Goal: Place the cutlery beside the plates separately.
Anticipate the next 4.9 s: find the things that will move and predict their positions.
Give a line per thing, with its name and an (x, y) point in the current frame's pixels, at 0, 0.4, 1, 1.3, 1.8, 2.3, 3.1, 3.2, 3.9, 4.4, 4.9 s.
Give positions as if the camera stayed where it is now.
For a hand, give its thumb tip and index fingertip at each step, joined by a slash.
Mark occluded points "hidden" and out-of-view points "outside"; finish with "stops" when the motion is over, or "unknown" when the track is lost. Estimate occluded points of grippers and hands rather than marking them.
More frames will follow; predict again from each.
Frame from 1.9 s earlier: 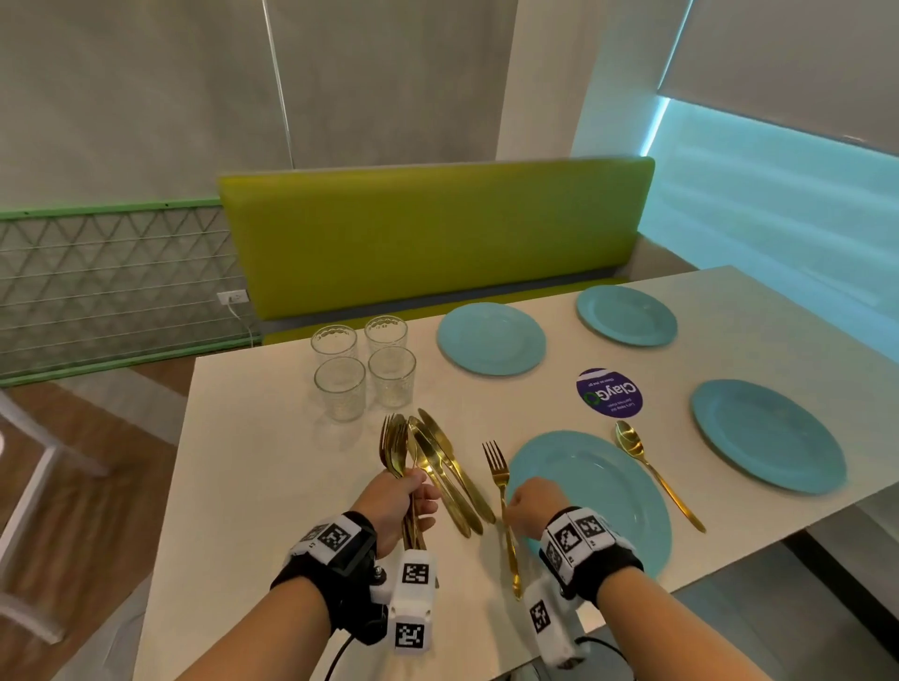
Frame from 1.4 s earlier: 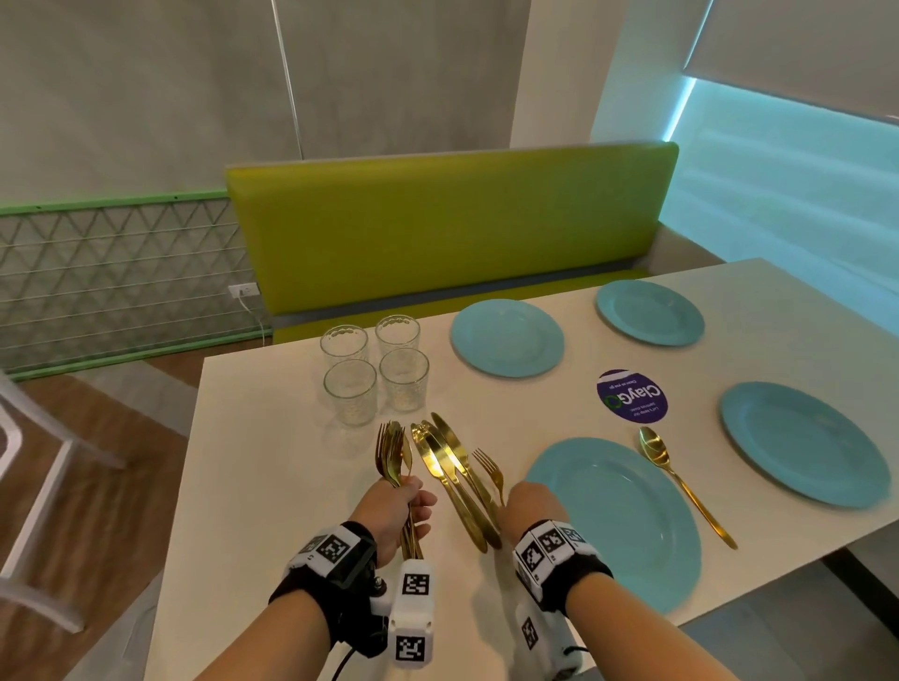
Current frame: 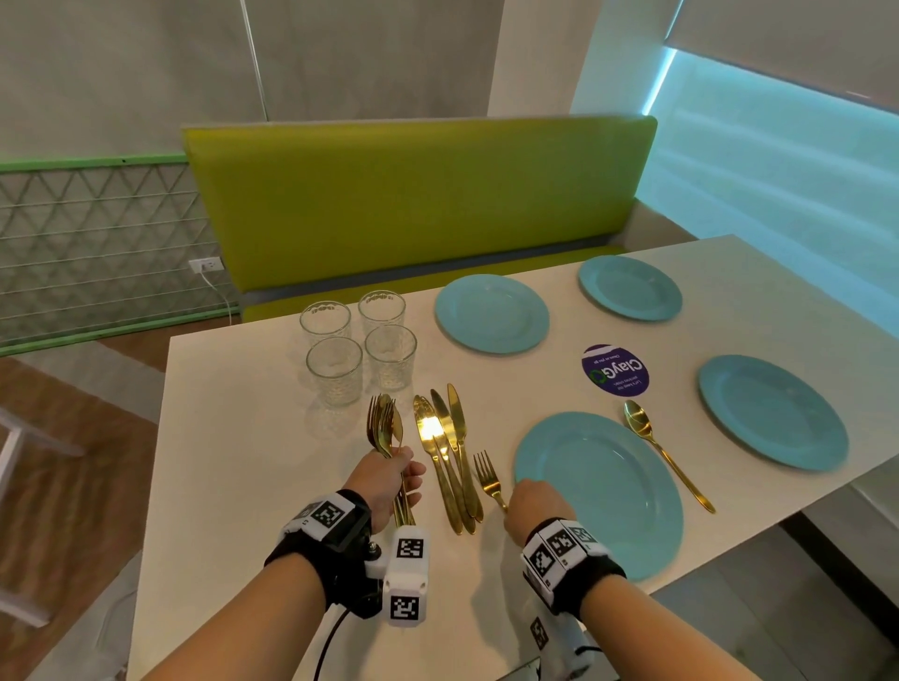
bunch of gold forks and spoons: (392, 456) (403, 460) (439, 440) (506, 405) (578, 356) (662, 349) (681, 356) (680, 356) (669, 365) (643, 359) (656, 356)
gold fork: (504, 508) (511, 522) (565, 536) (565, 536) hidden hidden hidden hidden hidden hidden hidden
gold spoon: hidden hidden hidden hidden (562, 381) (744, 403) (763, 428) (760, 418) (778, 418) stops
gold fork: hidden hidden hidden hidden hidden hidden hidden hidden (656, 374) (695, 456) (687, 444)
left hand: (406, 449)/(417, 456) (416, 470)/(428, 462) (445, 451)/(461, 445) (519, 409)/(536, 401) (586, 351)/(602, 353) (667, 345)/(685, 351) (686, 356)/(700, 355) (684, 356)/(701, 355) (675, 362)/(692, 366) (651, 361)/(667, 364) (662, 367)/(678, 371)
right hand: (519, 501)/(520, 504) (528, 512)/(527, 517) (512, 459)/(512, 459) (520, 416)/(515, 420) (610, 358)/(617, 367) (812, 371)/(806, 381) (834, 394)/(825, 399) (823, 370)/(815, 381) (682, 374)/(679, 384) (722, 444)/(720, 448) (718, 429)/(713, 437)

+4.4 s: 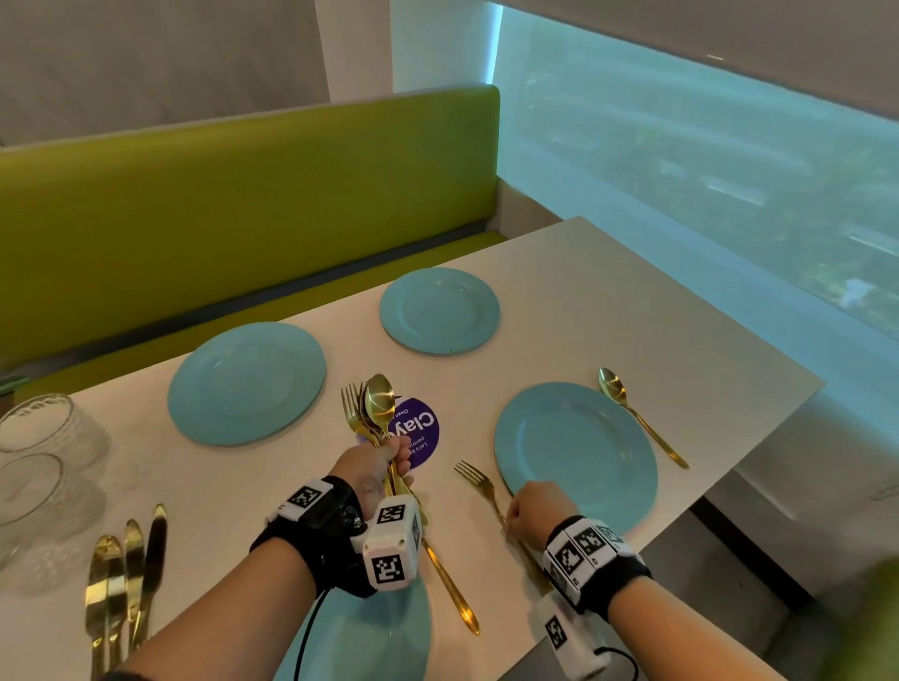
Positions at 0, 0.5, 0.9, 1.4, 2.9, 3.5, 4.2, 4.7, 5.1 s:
bunch of gold forks and spoons: (382, 442) (395, 438) (393, 415) (343, 379) (359, 331) (339, 362) (283, 349) (263, 351) (260, 352)
gold fork: (503, 520) (494, 505) (484, 491) stops
gold spoon: hidden hidden (419, 385) (432, 378) (488, 279) (496, 286) stops
gold fork: hidden hidden hidden hidden hidden (354, 324) (369, 334) (357, 328) (362, 321)
left hand: (399, 439)/(412, 445) (405, 450)/(420, 455) (400, 423)/(415, 425) (353, 377)/(367, 383) (360, 320)/(370, 324) (363, 354)/(354, 351) (284, 359)/(276, 355) (263, 360)/(254, 359) (260, 361)/(251, 359)
right hand: (508, 519)/(514, 518) (505, 500)/(506, 505) (415, 407)/(396, 403) (446, 363)/(444, 365) (474, 264)/(479, 269) (350, 335)/(341, 340) (373, 331)/(383, 336) (366, 332)/(375, 328) (368, 330)/(378, 325)

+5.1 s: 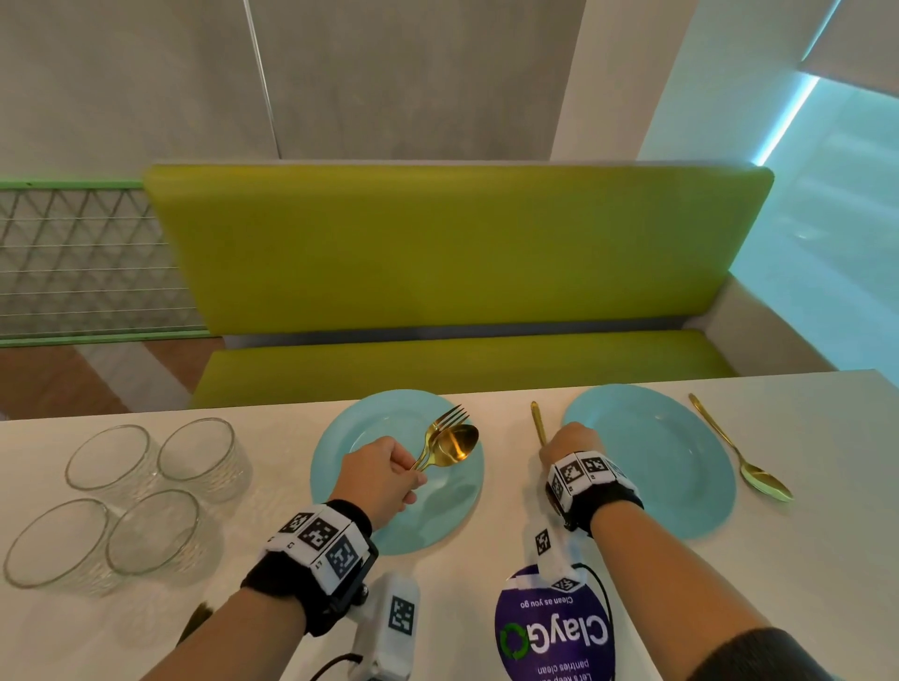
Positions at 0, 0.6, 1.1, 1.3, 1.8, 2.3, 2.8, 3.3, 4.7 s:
gold spoon: hidden hidden (428, 491) (432, 500) (516, 462) (493, 457) (476, 459) stops
gold fork: hidden hidden (407, 451) (414, 456) (389, 430) (366, 443) (351, 520) (70, 654) (213, 476)
left hand: (421, 470)/(413, 466) (423, 469)/(416, 470) (405, 458)/(405, 455) (409, 459)/(411, 460) (377, 430)/(380, 432) (361, 443)/(360, 446) (356, 496)/(373, 487) (123, 576)/(146, 517) (26, 490)/(35, 488)
right hand: (547, 454)/(557, 447) (484, 407)/(479, 405) (429, 482)/(426, 478) (432, 491)/(429, 488) (507, 452)/(536, 465) (489, 456)/(518, 468) (388, 467)/(386, 459) (185, 586)/(204, 575) (290, 471)/(280, 483)

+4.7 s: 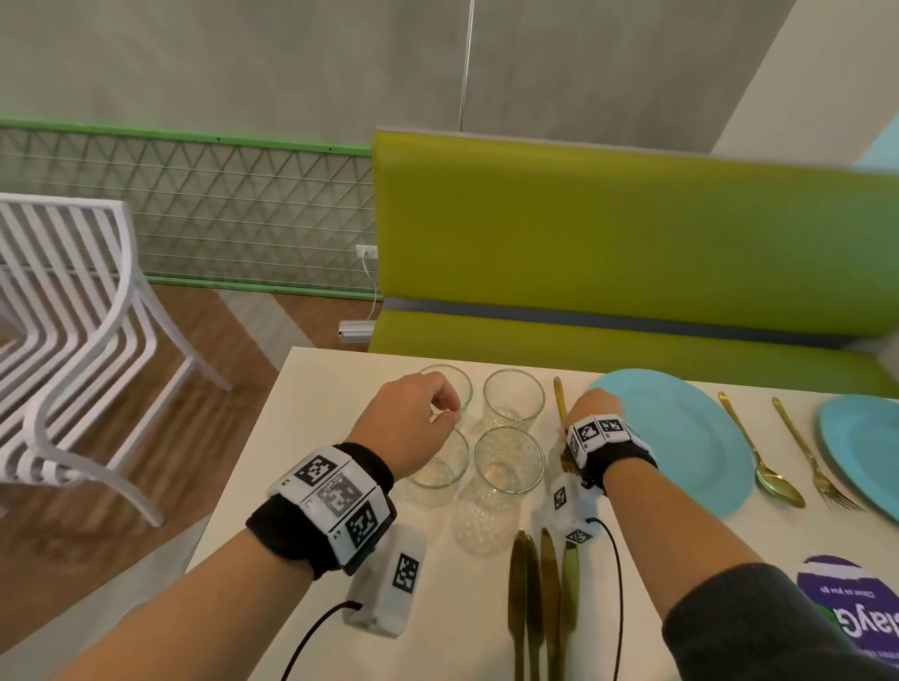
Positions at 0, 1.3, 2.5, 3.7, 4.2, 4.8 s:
bunch of gold knives: (541, 604) (511, 640) outside (553, 626) (424, 444) (413, 365)
gold knife: hidden hidden hidden hidden (616, 545) (557, 422)
left hand: (456, 404)/(457, 403) (430, 646)/(425, 641) outside (556, 651)/outside (420, 470)/(438, 495) (411, 371)/(428, 386)
right hand: (571, 426)/(577, 435) outside/(523, 677) outside outside (610, 525)/(611, 544) (548, 433)/(573, 439)

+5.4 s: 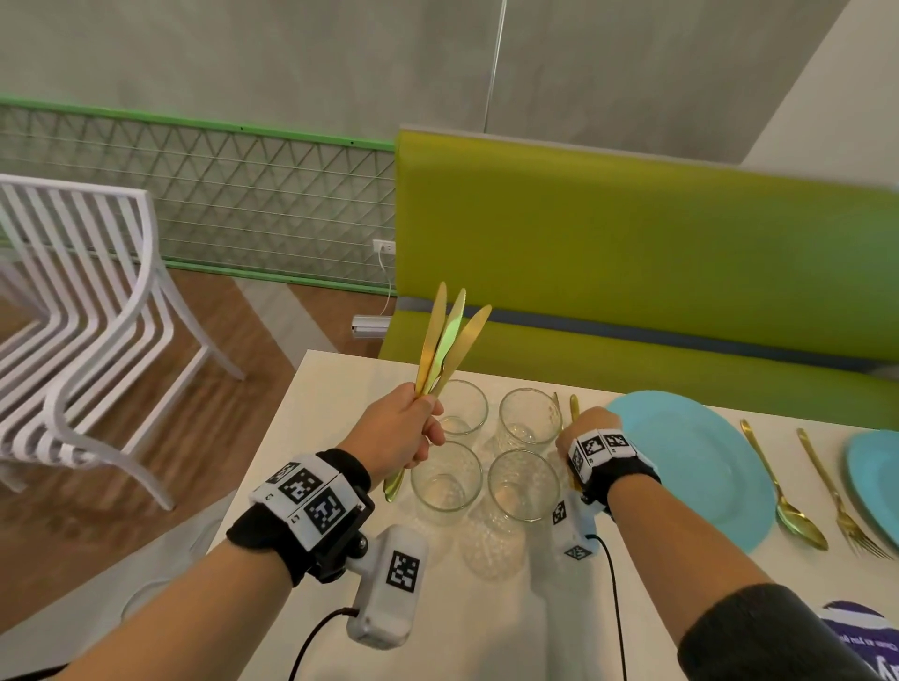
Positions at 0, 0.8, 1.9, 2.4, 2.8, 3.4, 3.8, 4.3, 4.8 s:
bunch of gold knives: (428, 383) (434, 393) (669, 455) (685, 422) (680, 415) (667, 411) (722, 451) outside hidden
gold knife: (562, 435) (564, 442) (566, 454) stops
gold knife: hidden hidden (758, 487) (846, 481) (815, 475) (813, 470) (830, 510) stops
left hand: (426, 392)/(442, 408) (432, 402)/(448, 418) (678, 466)/(690, 489) (686, 429)/(703, 449) (686, 418)/(696, 436) (670, 416)/(683, 433) (710, 450)/(740, 473) outside outside
right hand: (562, 438)/(566, 430) (561, 437)/(583, 443) (748, 490)/(735, 502) (846, 496)/(870, 494) (812, 491)/(841, 494) (818, 477)/(850, 488) (821, 434)/(819, 453) outside outside

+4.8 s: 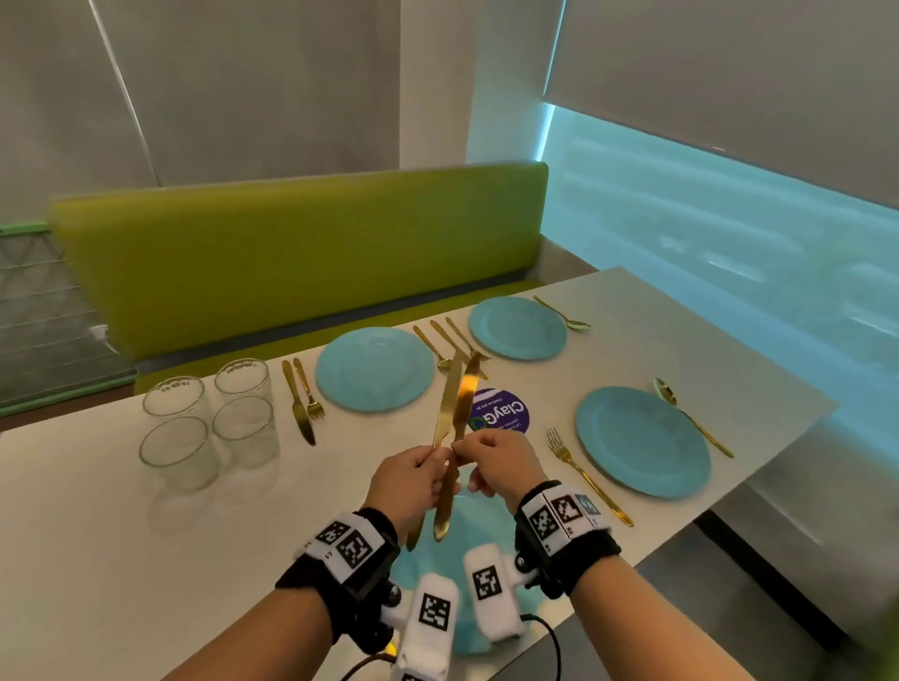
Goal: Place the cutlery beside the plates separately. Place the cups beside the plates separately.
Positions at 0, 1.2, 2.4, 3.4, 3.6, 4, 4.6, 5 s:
gold knife: (458, 442) (557, 470) (561, 483) stops
gold knife: (437, 444) (453, 450) (296, 654) (302, 647) (290, 628) (290, 628) (302, 644) (300, 648)
left hand: (439, 448)/(459, 456) (436, 458)/(446, 460) (234, 623)/(237, 636) (172, 624)/(178, 629) (169, 585)/(174, 593) (156, 508)/(158, 514) (185, 549)/(188, 558) (159, 573)/(165, 579)
right hand: (454, 442)/(453, 456) (572, 472)/(575, 478) (337, 623)/(340, 629) (355, 606)/(365, 610) (325, 576)/(341, 572) (317, 545)/(345, 534) (336, 636)/(361, 621) (342, 636)/(365, 624)

